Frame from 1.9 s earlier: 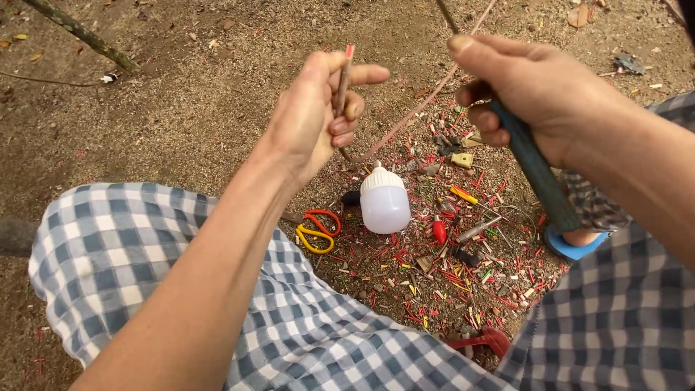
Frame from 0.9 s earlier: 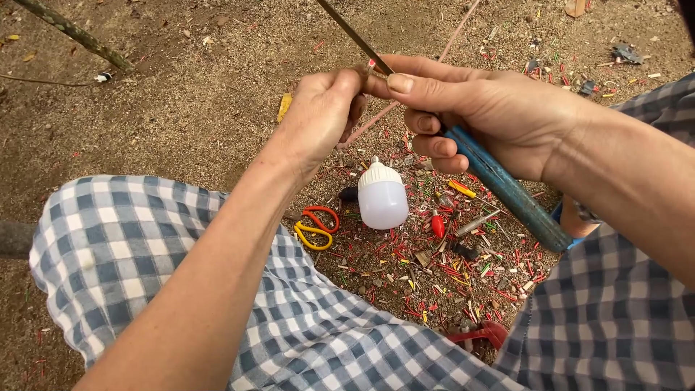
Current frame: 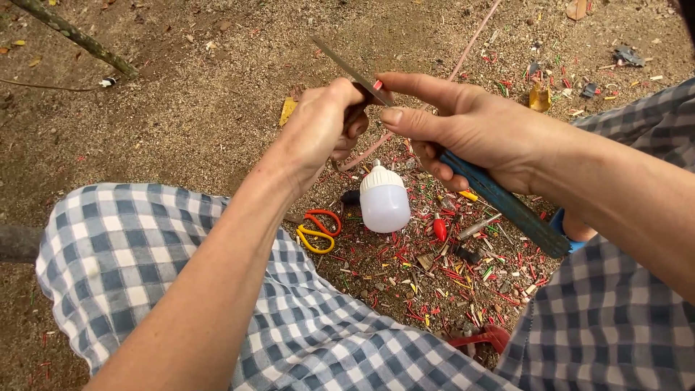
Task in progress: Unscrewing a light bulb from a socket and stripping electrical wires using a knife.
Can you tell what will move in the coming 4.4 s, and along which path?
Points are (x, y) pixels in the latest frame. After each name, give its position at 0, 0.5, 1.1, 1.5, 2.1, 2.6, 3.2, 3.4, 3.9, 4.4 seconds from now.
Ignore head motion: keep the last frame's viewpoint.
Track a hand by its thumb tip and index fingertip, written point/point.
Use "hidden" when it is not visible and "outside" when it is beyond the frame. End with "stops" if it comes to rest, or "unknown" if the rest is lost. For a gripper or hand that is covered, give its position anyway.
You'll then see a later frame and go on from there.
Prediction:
blue-handled knife: (445, 155) (450, 160) (449, 158) (470, 118) (445, 152) (443, 155) (442, 150) (445, 150) stops
pink electrical cable: (369, 151) (374, 163) (382, 169) (380, 141) (377, 151) (381, 160) (392, 173) (393, 169) (397, 178) (396, 178)
left hand: (363, 86)/(385, 107) (366, 75)/(389, 118) (370, 75)/(366, 125) (346, 69)/(381, 84) (367, 87)/(396, 93) (367, 92)/(379, 109) (374, 96)/(378, 110) (378, 95)/(377, 111) (385, 101)/(380, 117) (387, 108)/(387, 126)
right hand: (386, 119)/(373, 81) (389, 124)/(379, 85) (390, 123)/(383, 87) (418, 64)/(410, 67) (386, 119)/(375, 67) (382, 122)/(370, 72) (385, 116)/(379, 75) (386, 113)/(383, 78) (388, 113)/(388, 83) (390, 115)/(396, 92)

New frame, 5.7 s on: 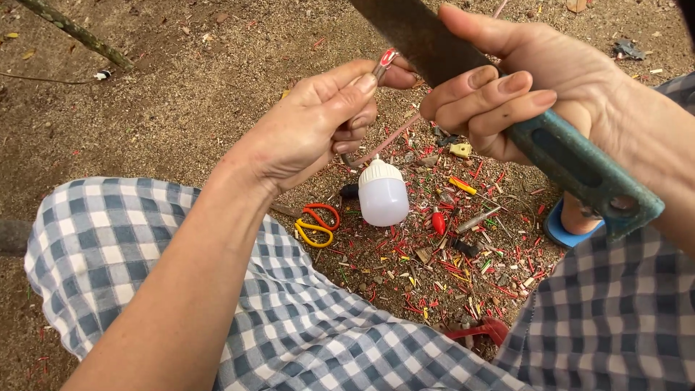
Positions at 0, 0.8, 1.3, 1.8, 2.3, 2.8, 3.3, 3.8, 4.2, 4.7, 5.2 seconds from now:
blue-handled knife: (516, 119) (466, 138) (459, 151) (453, 155) (450, 159) (450, 162) (454, 161) (509, 94) (455, 159) (453, 163) (457, 166)
pink electrical cable: (384, 143) (378, 115) (400, 66) (392, 64) (405, 72) (399, 69) (383, 70) (403, 70) (372, 70) stops
left hand: (376, 84)/(410, 82) (375, 83)/(397, 103) (373, 98)/(388, 113) (374, 111)/(383, 120) (383, 112)/(390, 127) (380, 117)/(383, 133) (381, 118)/(386, 131) (378, 105)/(388, 110) (384, 121)/(384, 122) (384, 119)/(383, 123) (385, 129)/(387, 133)
right hand: (443, 14)/(414, 71) (402, 99)/(382, 75) (397, 115)/(381, 92) (392, 118)/(380, 96) (389, 122)/(386, 96) (388, 125)/(386, 90) (390, 123)/(389, 102) (448, 44)/(459, 58) (394, 128)/(385, 102) (393, 129)/(388, 104) (396, 130)/(393, 120)

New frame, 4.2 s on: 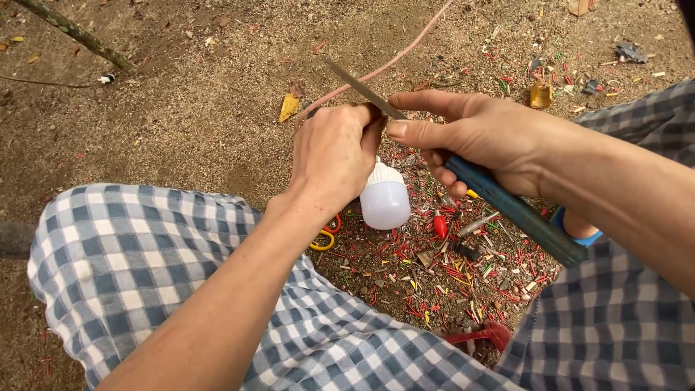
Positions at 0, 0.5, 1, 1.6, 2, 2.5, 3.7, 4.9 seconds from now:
blue-handled knife: (454, 163) (452, 167) (456, 170) (531, 90) (477, 136) (482, 155) (433, 182) (459, 160)
pink electrical cable: (371, 74) (374, 76) (372, 78) (399, 109) (383, 137) (430, 61) (339, 107) (375, 135)
left hand: (383, 124)/(383, 126) (383, 123)/(383, 127) (385, 133)/(387, 136) (368, 116)/(382, 125) (371, 107)/(388, 118) (375, 118)/(376, 118) (212, 43)/(225, 25) (373, 94)/(386, 109)
right hand: (393, 132)/(385, 106) (393, 133)/(387, 108) (395, 134)/(392, 123) (475, 36)/(497, 52) (423, 83)/(400, 102) (422, 78)/(448, 125) (383, 137)/(385, 163) (396, 122)/(377, 76)

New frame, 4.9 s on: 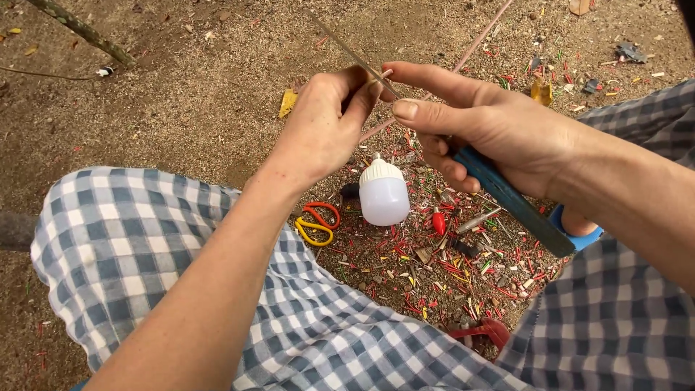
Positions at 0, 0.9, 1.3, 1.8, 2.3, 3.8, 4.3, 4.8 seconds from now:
blue-handled knife: (462, 154) (453, 158) (451, 166) (453, 170) (462, 138) (460, 149) (460, 150) (454, 155)
pink electrical cable: (378, 128) (390, 221) (387, 217) (396, 233) (399, 221) (382, 156) (378, 152) (384, 158)
left hand: (377, 87)/(389, 103) (374, 88)/(390, 111) (375, 102)/(381, 126) (378, 111)/(364, 130) (392, 91)/(400, 119) (380, 102)/(395, 119) (381, 104)/(393, 125) (380, 110)/(403, 109)
right hand: (400, 114)/(381, 69) (396, 114)/(375, 67) (390, 123)/(375, 82) (389, 126)/(377, 99) (403, 79)/(403, 110) (401, 111)/(376, 86) (400, 115)/(375, 89) (394, 114)/(379, 91)

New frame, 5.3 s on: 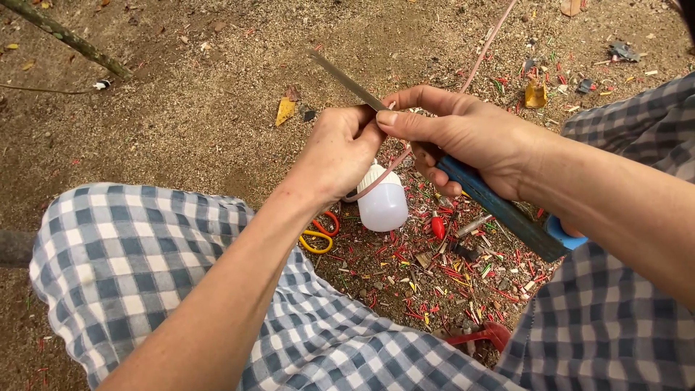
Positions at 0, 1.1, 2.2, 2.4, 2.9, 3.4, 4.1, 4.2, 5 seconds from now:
blue-handled knife: (445, 163) (502, 123) (474, 117) (470, 120) (479, 132) (474, 138) (467, 116) (468, 113) (447, 156)
pink electrical cable: (382, 176) (398, 195) (372, 80) (374, 83) (373, 80) (379, 126) (367, 85) (378, 106) (373, 101)
left hand: (386, 121)/(403, 134) (368, 115)/(390, 139) (371, 91)/(384, 102) (378, 92)/(370, 122) (379, 86)/(376, 121) (372, 86)/(372, 116) (352, 62)/(373, 66) (339, 59)/(368, 57) (330, 42)/(348, 20)
right hand: (382, 122)/(380, 115) (424, 55)/(426, 61) (423, 50)/(392, 87) (415, 55)/(385, 88) (414, 53)/(406, 83) (409, 50)/(396, 88) (407, 40)/(365, 75) (411, 39)/(366, 70) (383, 106)/(375, 147)

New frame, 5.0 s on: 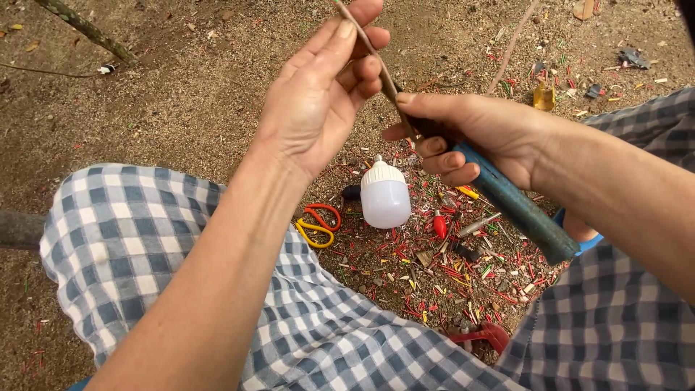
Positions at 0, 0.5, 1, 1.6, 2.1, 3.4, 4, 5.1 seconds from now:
blue-handled knife: (460, 152) (463, 183) (482, 125) (472, 137) (469, 145) (456, 153) (449, 153) (457, 146)
pink electrical cable: (391, 92) (378, 146) (376, 61) (334, 58) (287, 58) (345, 75) (404, 53) (397, 138)
left hand: (352, 29)/(371, 8) (379, 29)/(408, 25) (371, 69)/(384, 84) (378, 72)/(381, 81) (362, 101)/(378, 96) (385, 117)/(393, 105) (389, 102)/(400, 106) (398, 106)/(411, 124)
right hand: (400, 99)/(388, 140) (388, 117)/(364, 170) (431, 41)/(389, 69) (414, 74)/(418, 83) (411, 92)/(411, 87) (401, 103)/(411, 96) (391, 107)/(400, 77) (395, 102)/(403, 88)

